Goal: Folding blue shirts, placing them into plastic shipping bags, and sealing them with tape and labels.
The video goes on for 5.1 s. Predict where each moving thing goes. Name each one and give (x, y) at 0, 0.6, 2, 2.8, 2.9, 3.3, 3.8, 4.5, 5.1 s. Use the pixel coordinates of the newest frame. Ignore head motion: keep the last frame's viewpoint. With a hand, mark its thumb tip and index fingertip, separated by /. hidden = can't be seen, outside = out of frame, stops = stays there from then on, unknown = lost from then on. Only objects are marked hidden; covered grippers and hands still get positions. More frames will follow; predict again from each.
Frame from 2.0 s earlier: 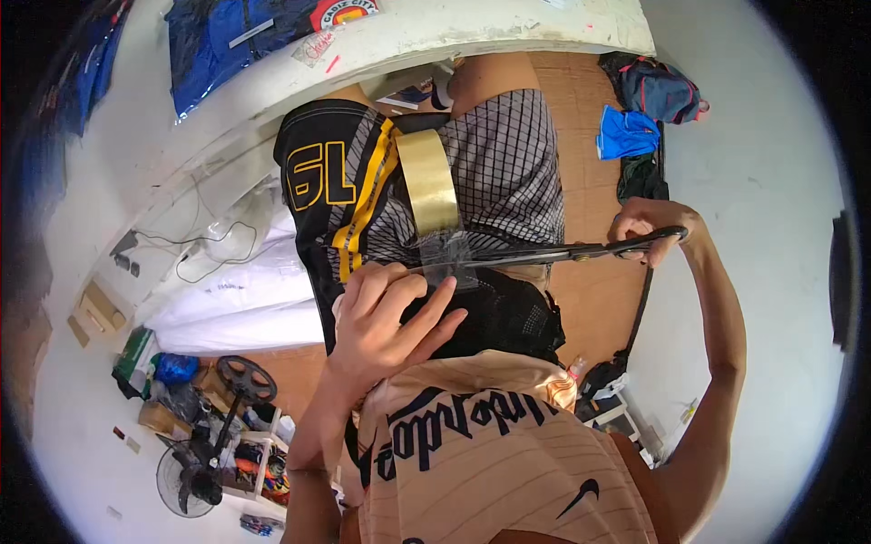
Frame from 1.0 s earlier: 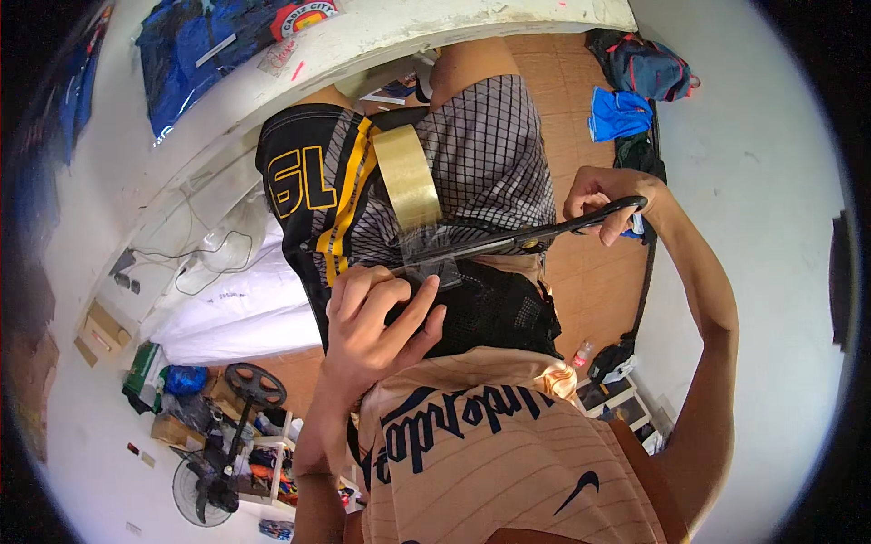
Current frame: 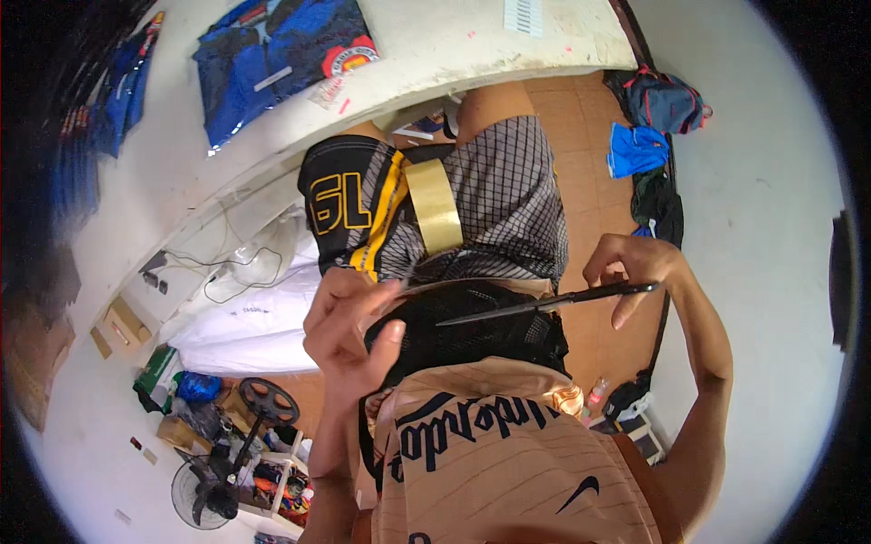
black scissors: (561, 299) (513, 167) hidden hidden hidden hidden hidden hidden hidden
piece of clear tape: (404, 282) (369, 257) (333, 186) (259, 96) (258, 92) (262, 80) (269, 76) (273, 76) (277, 77)
left hand: (402, 325)/(390, 282) (376, 302)/(361, 258) (344, 194)/(349, 166) (267, 112)/(265, 102) (264, 105)/(259, 95) (264, 87)/(249, 83) (268, 83)/(250, 83) stops
right hand: (609, 331)/(617, 293) (550, 232)/(554, 196) (350, 172)/(342, 157) (296, 86)/(294, 76) (291, 82)/(290, 73) (291, 69)/(299, 64) (298, 67)/(310, 62) (304, 67)/(312, 61) (306, 69)/(314, 60)

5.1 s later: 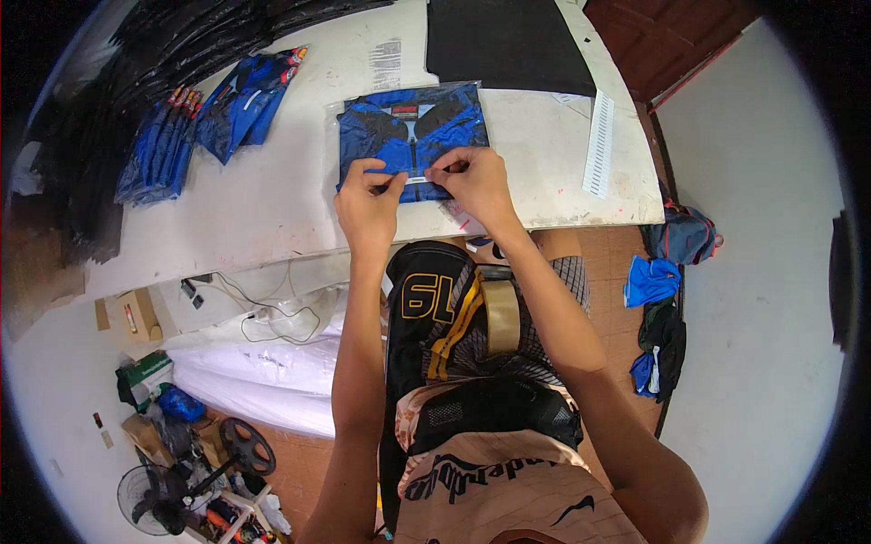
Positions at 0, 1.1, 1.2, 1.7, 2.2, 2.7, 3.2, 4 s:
bagged blue shirt: (412, 141) (413, 137) (411, 141) (414, 139) (413, 142) (423, 146) (423, 146) (424, 175)
left hand: (403, 177)/(382, 169) (371, 173)/(361, 175) (377, 183)/(370, 181) (416, 200)/(400, 170) (411, 204)/(395, 174) (446, 255)/(434, 225) (493, 251)/(493, 226) (384, 194)/(350, 187)
right hand: (431, 175)/(437, 170) (401, 174)/(449, 139) (392, 198)/(445, 146) (418, 216)/(443, 158) (422, 221)/(440, 165) (581, 308)/(588, 300) (574, 307)/(582, 299) (452, 238)/(440, 198)

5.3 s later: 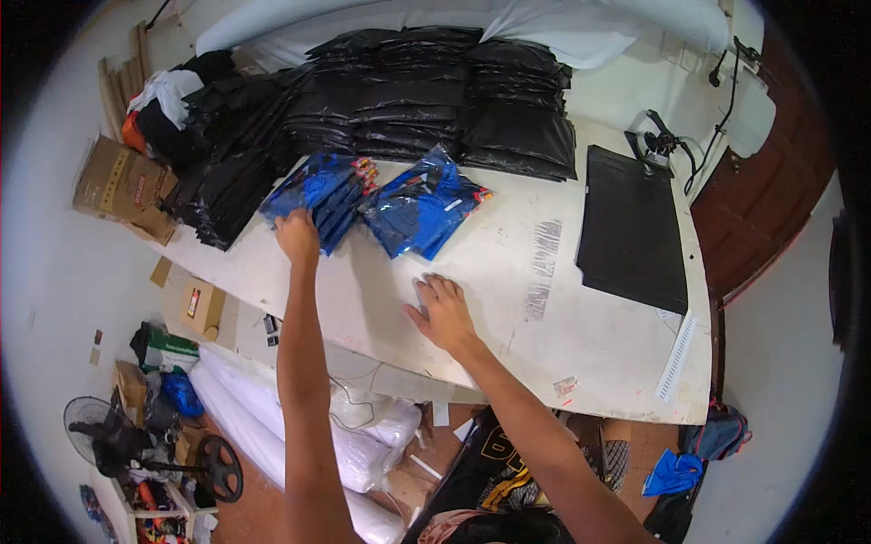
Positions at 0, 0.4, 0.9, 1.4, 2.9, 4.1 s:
black scissors: hidden hidden hidden hidden (608, 479) (604, 505)
bagged blue shirt: (308, 190) (460, 322) (596, 359) (574, 332) (584, 351) (584, 351)
long white strip of printed labels: (676, 356) (676, 356) (676, 356) (676, 356) (610, 414) (578, 428)
left hand: (309, 213)/(305, 211) (426, 394)/(438, 376) (535, 372)/(543, 346) (560, 327)/(560, 291) (616, 424)/(618, 433) (615, 444)/(622, 428)
right hand: (407, 308)/(420, 282) (479, 315)/(479, 311) (659, 388)/(682, 373) (571, 316)/(599, 294) (608, 504)/(617, 492) outside

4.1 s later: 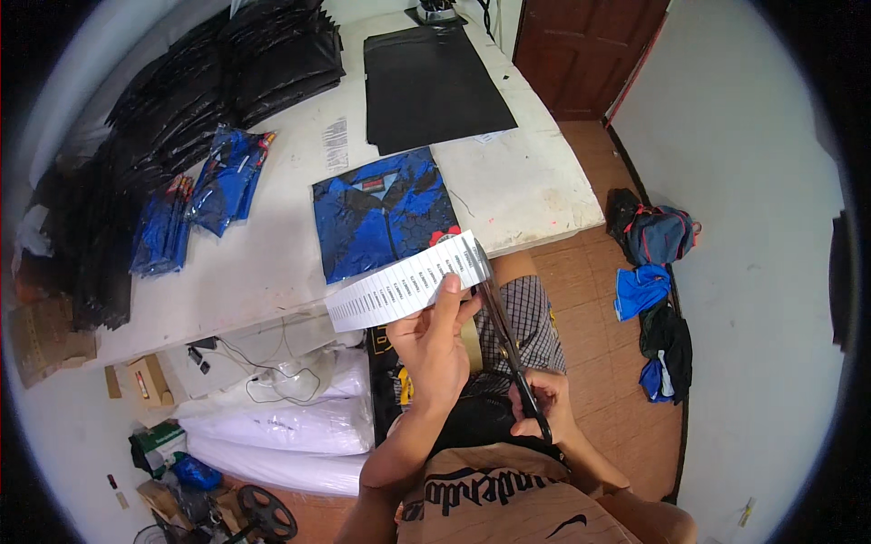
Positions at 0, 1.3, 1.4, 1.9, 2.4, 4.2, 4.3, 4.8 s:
black scissors: (510, 351) (504, 354) (504, 354) (504, 355) (503, 343) (508, 180) stops
long white strip of printed labels: (406, 286) (399, 291) (399, 291) (398, 291) (396, 274) (473, 153) stops
left hand: (443, 281)/(445, 261) (442, 288)/(441, 265) (442, 288)/(441, 265) (445, 285)/(447, 263) (447, 271)/(451, 251) (387, 241)/(384, 232) stops
right hand: (504, 432)/(522, 406) (491, 429)/(520, 410) (489, 429)/(520, 410) (489, 424)/(522, 408) (487, 414)/(518, 405) (532, 219)/(536, 200) stops

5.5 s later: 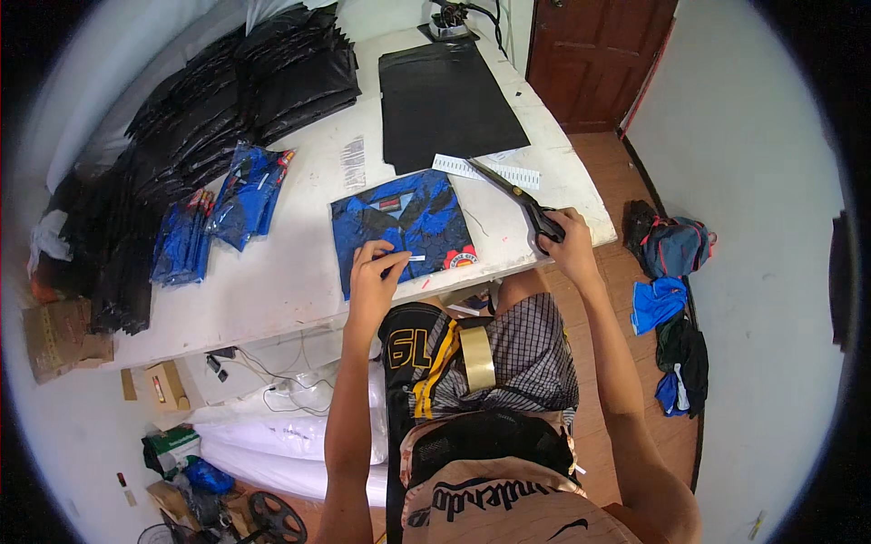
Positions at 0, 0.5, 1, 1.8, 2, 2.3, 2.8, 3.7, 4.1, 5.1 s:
black scissors: (524, 199) (524, 198) (520, 195) (522, 198) (522, 198) (528, 202) (585, 357) (549, 364) (543, 367) (595, 266)
left hand: (403, 263)/(405, 252) (401, 265)/(400, 256) (387, 273)/(384, 264) (468, 384)/(461, 359) (467, 384)/(457, 369) (472, 388)/(464, 380) (475, 391)/(464, 387) (474, 397)/(462, 395) (474, 397)/(461, 396) (473, 406)/(475, 395)
right hand: (543, 239)/(548, 214) (543, 238)/(548, 213) (542, 243)/(547, 221) (540, 296)/(542, 280) (545, 240)/(546, 217) (551, 242)/(551, 219) (635, 380)/(615, 376) (589, 367)/(586, 363) (587, 378)/(582, 365) (612, 323)/(620, 305)

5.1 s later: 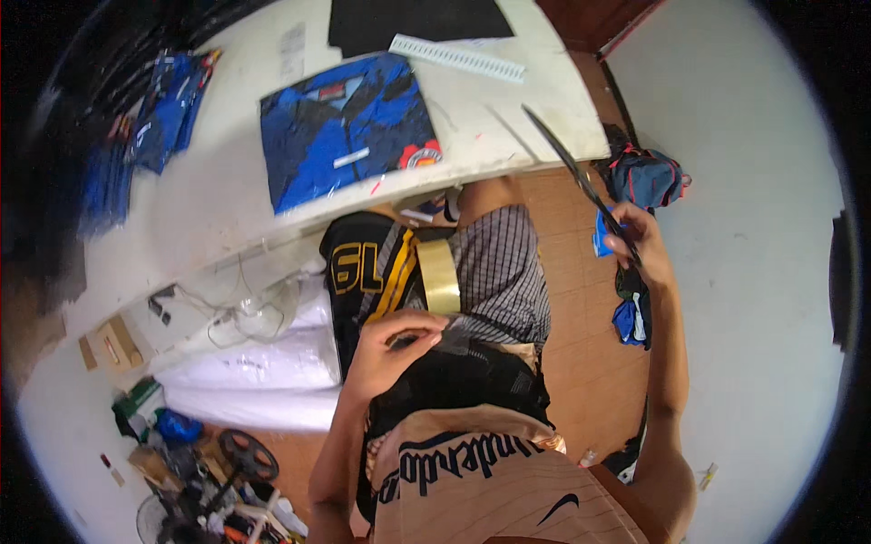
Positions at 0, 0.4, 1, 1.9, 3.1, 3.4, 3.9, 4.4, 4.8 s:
black scissors: (585, 185) (568, 107) (561, 101) stops
piece of clear tape: (457, 330) (440, 279) (412, 225) (360, 187) (356, 164) stops
left hand: (437, 341)/(440, 328) (434, 300)/(434, 275) (403, 267)/(389, 229) (333, 194)/(329, 173) (347, 185)/(329, 186) stops
right hand: (600, 253)/(609, 234) (568, 157)/(581, 140) (441, 233)/(441, 226) (399, 193)/(378, 185) (360, 150)/(360, 143) stops

